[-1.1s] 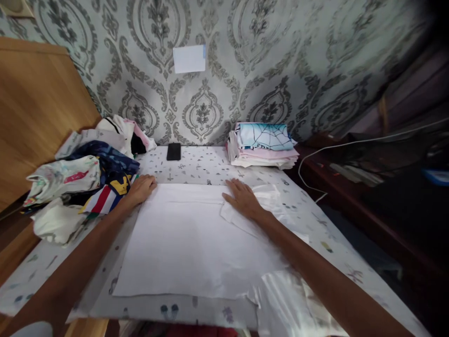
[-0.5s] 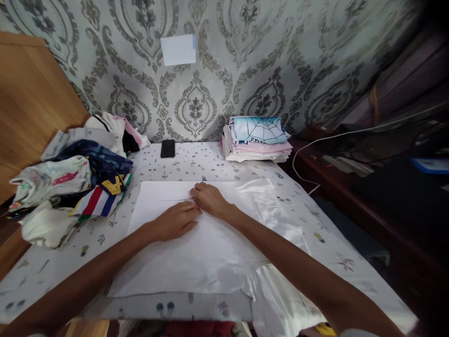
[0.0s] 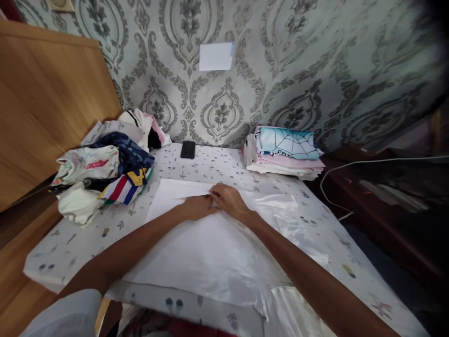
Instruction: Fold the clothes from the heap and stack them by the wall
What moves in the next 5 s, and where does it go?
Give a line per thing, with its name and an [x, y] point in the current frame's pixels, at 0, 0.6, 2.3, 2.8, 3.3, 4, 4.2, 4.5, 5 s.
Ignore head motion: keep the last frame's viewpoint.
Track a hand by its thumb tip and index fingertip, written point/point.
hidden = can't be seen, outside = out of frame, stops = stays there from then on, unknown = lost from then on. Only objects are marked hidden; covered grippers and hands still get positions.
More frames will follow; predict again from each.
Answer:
white T-shirt: [217, 243] [215, 245] [210, 247] [216, 218] [221, 223] [220, 225] [224, 226] [221, 223] [222, 218]
left hand: [220, 208]/[213, 202] [157, 197]/[153, 180] unknown
right hand: [213, 194]/[209, 197] [210, 204]/[203, 202] outside [325, 224]/[327, 231] [328, 260]/[326, 273] [330, 268]/[326, 277] [332, 263]/[335, 278] [323, 254]/[316, 243] [324, 259]/[314, 240]

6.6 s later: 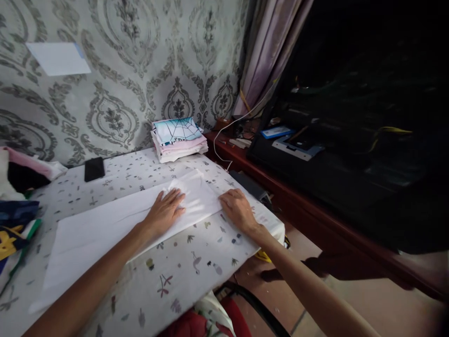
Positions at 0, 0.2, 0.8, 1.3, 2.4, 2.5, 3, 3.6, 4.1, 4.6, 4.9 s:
white T-shirt: [137, 223] [131, 222] [147, 219] [149, 219] [153, 214] [154, 214] [156, 212] [147, 219] [148, 216] [165, 210] [167, 207]
left hand: [182, 208]/[184, 196] [173, 211]/[175, 197] [66, 260]/[68, 256] [57, 258]/[57, 258] [43, 270]/[51, 254] [40, 271]/[50, 256] [103, 260]/[103, 235] [64, 223]/[64, 218] [64, 214]/[63, 211] [138, 191]/[133, 192] [140, 187]/[136, 192]
right hand: [222, 199]/[216, 199] [222, 191]/[216, 190] [166, 191]/[163, 188] [165, 191]/[164, 189] [125, 239]/[116, 232] [125, 238]/[116, 232] [124, 242]/[117, 230] [51, 315]/[56, 285] [59, 277]/[52, 275] [140, 247]/[135, 242] [144, 242]/[135, 233]

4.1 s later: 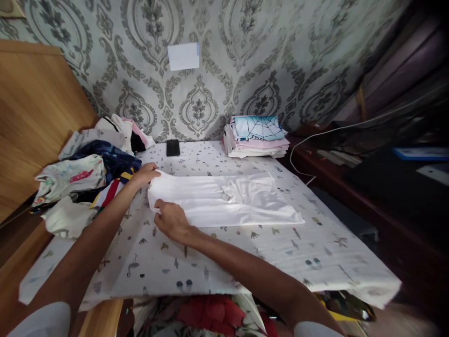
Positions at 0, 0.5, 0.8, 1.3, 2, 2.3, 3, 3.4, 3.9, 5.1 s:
white T-shirt: [221, 199] [236, 200] [237, 199] [238, 199] [234, 200] [233, 201] [241, 199] stops
left hand: [160, 175]/[159, 172] [213, 175]/[207, 174] [214, 172]/[209, 176] [212, 195]/[211, 185] [209, 178]/[215, 174] [210, 178]/[215, 177] [213, 181]/[217, 175] [193, 175]/[196, 173] [198, 173]/[200, 174] [190, 222]/[197, 222]
right hand: [159, 215]/[155, 212] [215, 221]/[211, 216] [219, 219]/[210, 208] [221, 220]/[214, 211] [225, 212]/[227, 216] [222, 221]/[224, 224] [228, 200]/[222, 194] [206, 185]/[206, 177] stops

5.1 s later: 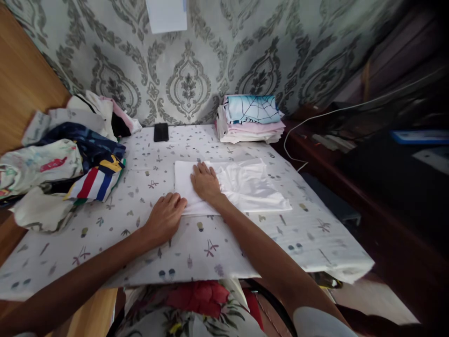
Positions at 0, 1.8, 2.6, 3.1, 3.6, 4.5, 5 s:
white T-shirt: [228, 187] [259, 192] [255, 188] [246, 190] stops
left hand: [175, 211]/[183, 211] [271, 160]/[267, 158] [268, 193]/[268, 187] [233, 155]/[233, 156] [229, 158]/[229, 156] [227, 221]/[228, 216] [251, 179]/[247, 165]
right hand: [193, 174]/[194, 166] [291, 205]/[291, 200] [273, 173]/[263, 165] [255, 165]/[247, 160] [252, 166]/[245, 162] stops

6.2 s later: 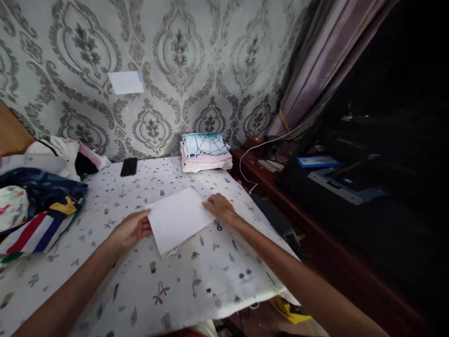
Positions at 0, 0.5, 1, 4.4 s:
white T-shirt: [180, 220] [190, 195] [202, 149] [211, 144]
left hand: [155, 212]/[157, 212] [171, 191]/[177, 174] [191, 148]/[189, 136] [87, 193]/[99, 185]
right hand: [204, 206]/[207, 206] [212, 182]/[213, 181] [204, 141]/[208, 132] [203, 160]/[208, 161]

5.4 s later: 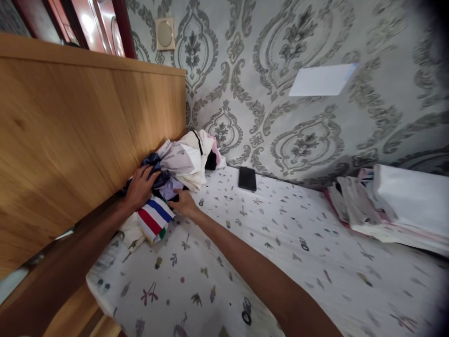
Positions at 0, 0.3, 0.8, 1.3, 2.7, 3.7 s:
black garment: [175, 197] [168, 199] [173, 199] hidden [300, 312] [279, 284]
left hand: [149, 184]/[160, 172] [148, 185]/[160, 174] [152, 188]/[162, 175] [156, 189]/[166, 188] [220, 218]/[214, 221] [233, 195]/[227, 193]
right hand: [165, 201]/[171, 192] [174, 191]/[174, 189] [169, 196]/[173, 196] unknown

